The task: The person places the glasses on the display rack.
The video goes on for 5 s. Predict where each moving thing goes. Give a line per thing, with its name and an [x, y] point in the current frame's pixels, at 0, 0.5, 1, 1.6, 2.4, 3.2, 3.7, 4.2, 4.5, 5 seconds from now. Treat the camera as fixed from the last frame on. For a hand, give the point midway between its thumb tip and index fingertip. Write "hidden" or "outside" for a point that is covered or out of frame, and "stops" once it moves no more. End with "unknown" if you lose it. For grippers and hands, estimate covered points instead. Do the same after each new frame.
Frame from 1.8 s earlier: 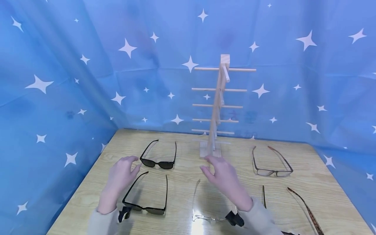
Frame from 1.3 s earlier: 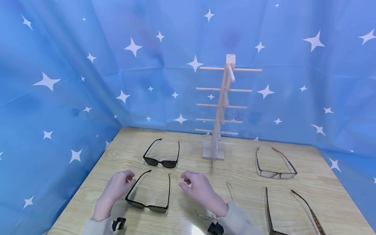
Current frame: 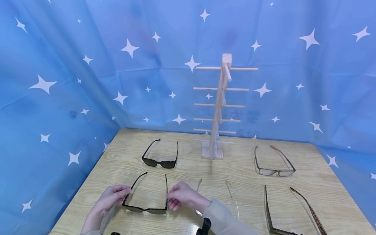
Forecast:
black square sunglasses: [145, 210] [154, 202] [172, 194] [190, 188] [211, 174] [213, 158] stops
left hand: [136, 190] [141, 185] [157, 176] [177, 170] [197, 157] [199, 146] [201, 145] [201, 145] [201, 145] [198, 145]
right hand: [170, 199] [179, 190] [197, 183] [216, 177] [235, 166] [234, 151] [235, 149] [235, 150] [235, 149] [239, 149]

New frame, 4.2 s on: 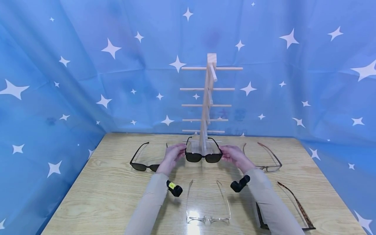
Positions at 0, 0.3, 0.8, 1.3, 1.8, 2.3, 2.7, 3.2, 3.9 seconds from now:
left hand: [191, 146] [190, 146] [188, 146] [180, 146] [167, 148] [150, 149] [138, 151] [135, 152] [137, 155]
right hand: [224, 149] [224, 148] [228, 147] [228, 149] [217, 151] [200, 158] [183, 161] [173, 160] [170, 159]

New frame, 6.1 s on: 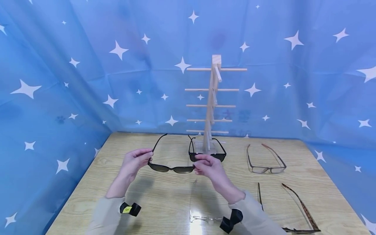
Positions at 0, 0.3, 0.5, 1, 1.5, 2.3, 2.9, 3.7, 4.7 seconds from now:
black oval sunglasses: [171, 168] [180, 169] [185, 169] [200, 165] [208, 156] [209, 147] stops
left hand: [157, 153] [166, 151] [172, 151] [185, 149] [194, 141] [195, 136] [195, 136] [187, 143] [186, 172]
right hand: [199, 162] [209, 162] [214, 163] [228, 159] [236, 149] [234, 141] [234, 141] [236, 153] [235, 186]

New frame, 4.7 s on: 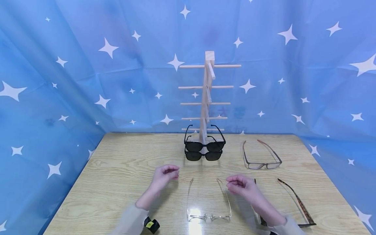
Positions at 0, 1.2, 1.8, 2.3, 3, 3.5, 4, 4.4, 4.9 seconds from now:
clear glasses with thin metal frame: [209, 217] [209, 217] [208, 217] [209, 213] [211, 197] [211, 182] [210, 163] [207, 145] [205, 132]
left hand: [183, 171] [192, 199] [194, 201] [193, 196] [193, 180] [193, 165] [191, 148] [190, 132] [190, 123]
right hand: [232, 184] [231, 200] [231, 202] [232, 196] [237, 178] [236, 162] [233, 145] [230, 130] [228, 123]

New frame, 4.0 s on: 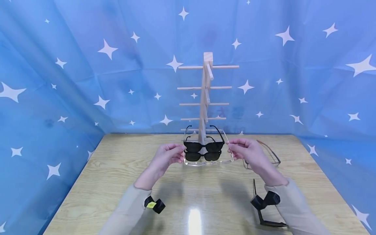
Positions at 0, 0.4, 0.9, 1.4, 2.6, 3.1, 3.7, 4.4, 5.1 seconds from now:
clear glasses with thin metal frame: [209, 163] [206, 145] [204, 132] stops
left hand: [190, 148] [189, 133] [189, 123] [189, 125] [186, 129] [192, 139] [214, 160] [242, 190] [258, 208]
right hand: [232, 145] [229, 130] [226, 123] [225, 124] [234, 128] [243, 137] [260, 150] [286, 170] [308, 195]

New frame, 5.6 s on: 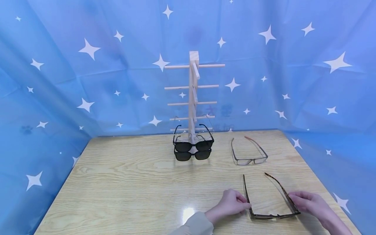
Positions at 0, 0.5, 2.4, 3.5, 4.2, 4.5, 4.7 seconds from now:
tortoiseshell sunglasses: [276, 216] [275, 216] [269, 181] [247, 158] [219, 141] [212, 132] [207, 127]
left hand: [255, 207] [255, 206] [245, 170] [221, 148] [195, 133] [188, 125] [184, 121]

